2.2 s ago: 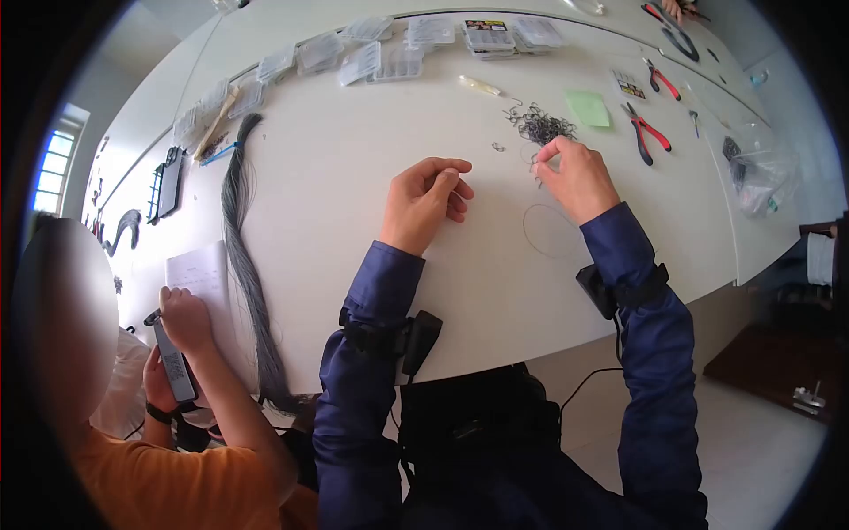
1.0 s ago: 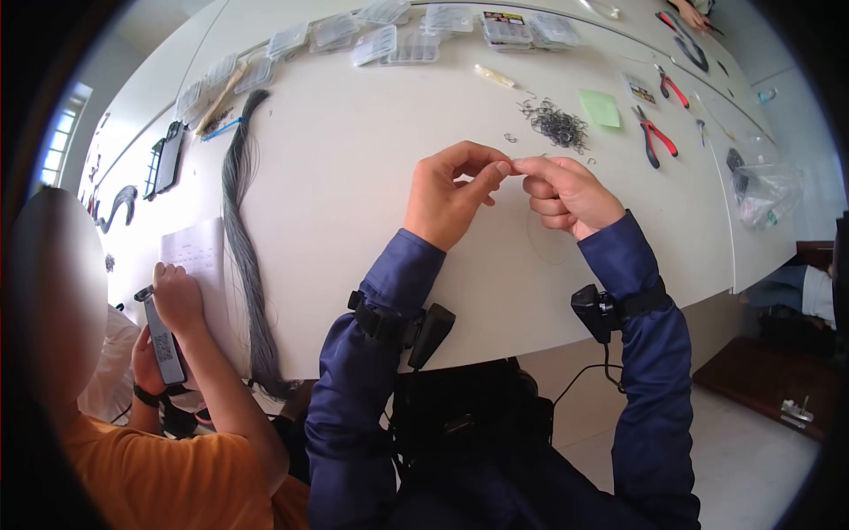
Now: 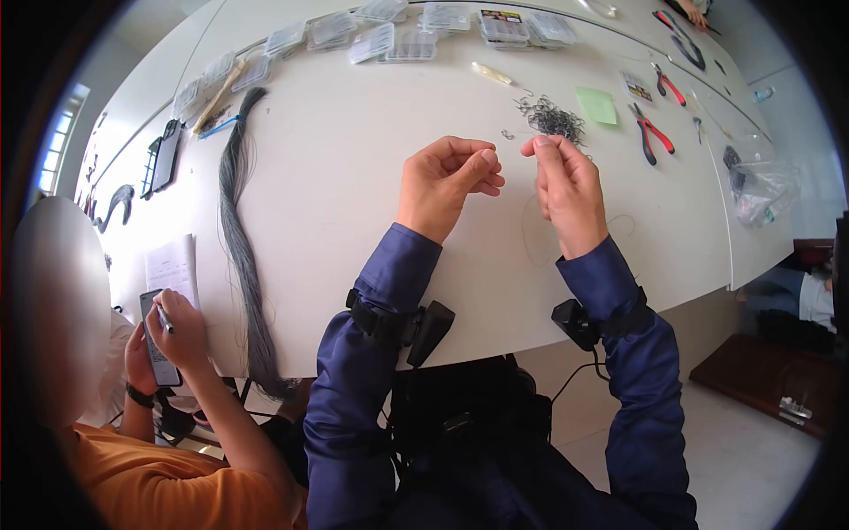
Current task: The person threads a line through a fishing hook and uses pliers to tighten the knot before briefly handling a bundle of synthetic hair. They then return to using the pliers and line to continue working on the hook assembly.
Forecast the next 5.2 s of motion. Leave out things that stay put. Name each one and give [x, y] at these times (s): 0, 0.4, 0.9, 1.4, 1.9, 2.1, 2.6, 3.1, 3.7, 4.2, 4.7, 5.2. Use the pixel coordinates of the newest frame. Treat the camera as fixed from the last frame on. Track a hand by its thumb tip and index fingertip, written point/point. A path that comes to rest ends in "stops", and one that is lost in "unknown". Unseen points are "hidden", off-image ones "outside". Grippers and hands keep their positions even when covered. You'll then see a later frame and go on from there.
thin gray fishing line: [523, 225] [525, 233] [525, 234] [526, 249] [526, 257] [526, 258] [520, 281] [509, 267] [507, 266] [509, 271] [514, 277] [514, 278]
small metal fishing hook: [497, 154] [496, 159] [505, 160] [496, 153] [499, 160] [501, 160] [509, 169] [516, 173] [512, 172] [512, 167] [512, 167] [517, 172]
left hand: [487, 152]/[490, 153] [488, 152]/[488, 150] [495, 157]/[500, 161] [486, 152]/[496, 155] [491, 157]/[499, 163] [492, 155]/[499, 166] [503, 165]/[502, 173] [503, 171]/[504, 175] [504, 169]/[510, 179] [499, 158]/[512, 173] [504, 167]/[503, 181] [507, 175]/[507, 183]
right hand: [538, 141]/[524, 160] [517, 158]/[505, 172] [514, 154]/[509, 158] [513, 156]/[502, 168] [504, 168]/[499, 183] [503, 178]/[500, 190] [524, 171]/[519, 149] [528, 165]/[524, 164] [522, 166]/[521, 166] [523, 166]/[523, 164] [538, 159]/[526, 162] [529, 168]/[526, 174]

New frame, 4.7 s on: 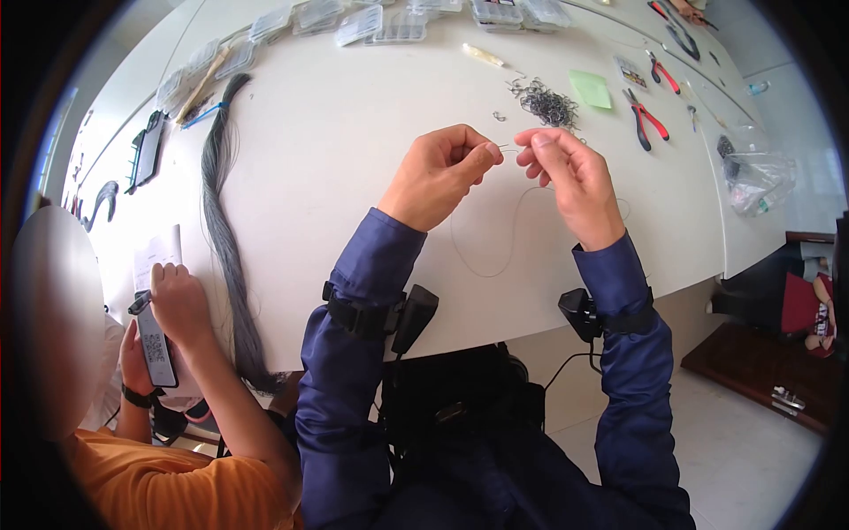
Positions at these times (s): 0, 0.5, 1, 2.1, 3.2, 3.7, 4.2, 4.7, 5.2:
thin gray fishing line: [508, 262] [508, 264] [509, 264] [535, 196] [559, 260] [554, 260] [550, 213] [561, 221] [564, 239]
small metal fishing hook: [505, 148] [511, 154] [511, 148] [522, 156] [537, 176] [531, 166] [530, 175] [526, 171] [523, 166]
left hand: [497, 148]/[496, 163] [501, 156]/[500, 165] [499, 151]/[498, 162] [506, 156]/[509, 166] [522, 176]/[520, 184] [514, 169]/[515, 173] [523, 176]/[512, 176] [515, 173]/[507, 170] [512, 170]/[504, 169]
right hand: [533, 140]/[520, 143] [524, 148]/[520, 155] [528, 143]/[520, 138] [622, 183]/[610, 159] [578, 153]/[562, 156] [557, 154]/[539, 158] [552, 164]/[553, 158] [546, 164]/[552, 166] [557, 140]/[541, 134]

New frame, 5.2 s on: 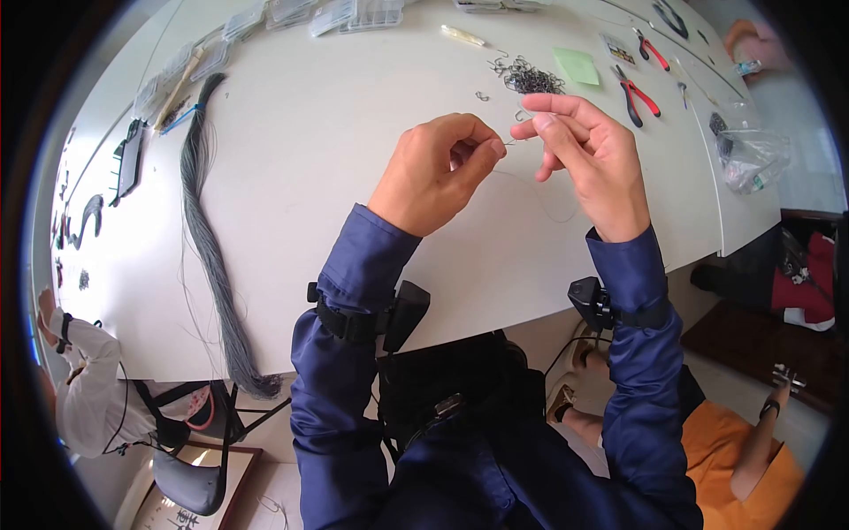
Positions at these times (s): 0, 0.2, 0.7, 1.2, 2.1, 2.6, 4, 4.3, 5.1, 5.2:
thin gray fishing line: [557, 220] [558, 222] [550, 228] [547, 243] [534, 255] stops
right hand: [544, 115]/[527, 110] [540, 122]/[524, 118] [529, 138]/[523, 139] [538, 128]/[524, 126] [530, 134]/[516, 151] [521, 137]/[519, 146] [525, 130]/[520, 134] [527, 135]/[525, 142] [524, 143]/[514, 149] [526, 138]/[516, 135]

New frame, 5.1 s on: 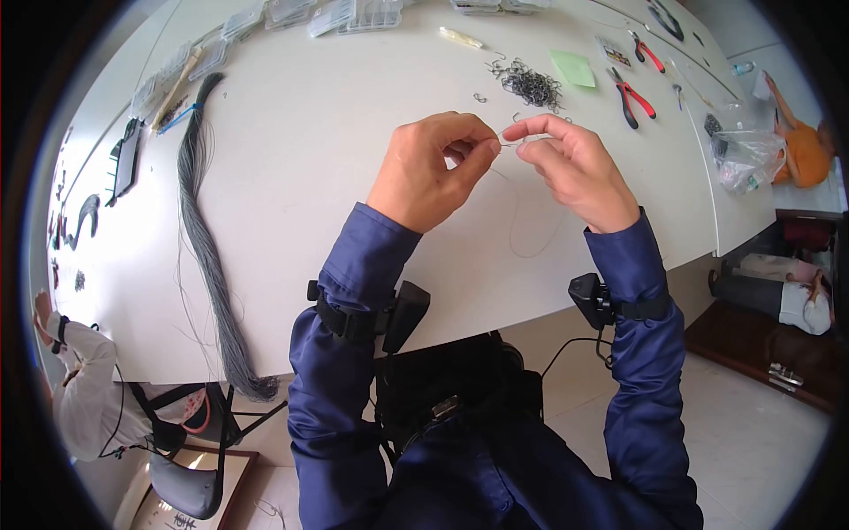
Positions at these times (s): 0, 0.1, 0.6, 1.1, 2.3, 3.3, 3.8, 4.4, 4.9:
right hand: [522, 144]/[512, 150] [524, 139]/[513, 136] [507, 134]/[504, 141] [510, 133]/[502, 148] [519, 142]/[520, 148] [506, 131]/[500, 142] [504, 137]/[503, 153] [504, 138]/[500, 152] [513, 125]/[509, 130]

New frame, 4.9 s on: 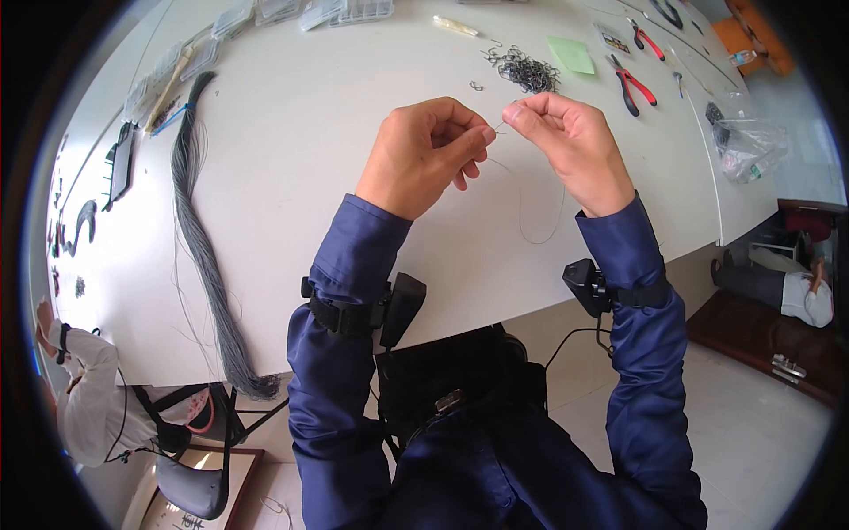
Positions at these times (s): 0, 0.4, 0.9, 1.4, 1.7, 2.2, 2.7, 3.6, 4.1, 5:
right hand: [511, 112]/[507, 117] [504, 118]/[504, 122] [505, 124]/[503, 129] [511, 129]/[512, 134] [510, 127]/[512, 136] [514, 123]/[513, 130] [503, 131]/[500, 143] [506, 130]/[503, 143] [519, 124]/[517, 132] [509, 125]/[495, 133]

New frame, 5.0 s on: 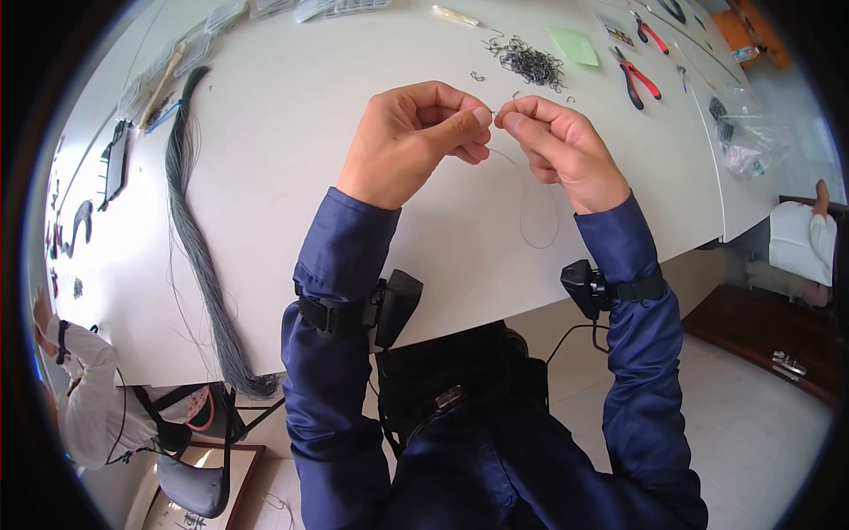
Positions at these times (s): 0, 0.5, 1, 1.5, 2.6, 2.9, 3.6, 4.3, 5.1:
thin gray fishing line: [539, 246] [537, 241] [537, 242] [536, 244] [543, 221] [549, 227] [549, 236] stops
left hand: [483, 113]/[482, 120] [479, 110]/[478, 118] [481, 115]/[481, 119] [480, 115]/[483, 118] [485, 123]/[480, 125] [490, 122]/[484, 125] [490, 114]/[489, 116] [487, 101]/[482, 101] [486, 101]/[483, 100]
right hand: [510, 116]/[496, 124] [520, 107]/[507, 116] [525, 105]/[505, 116] [521, 112]/[502, 122] [506, 118]/[509, 117] [508, 110]/[502, 117] [514, 105]/[510, 121] [508, 100]/[495, 104] [501, 108]/[492, 111]

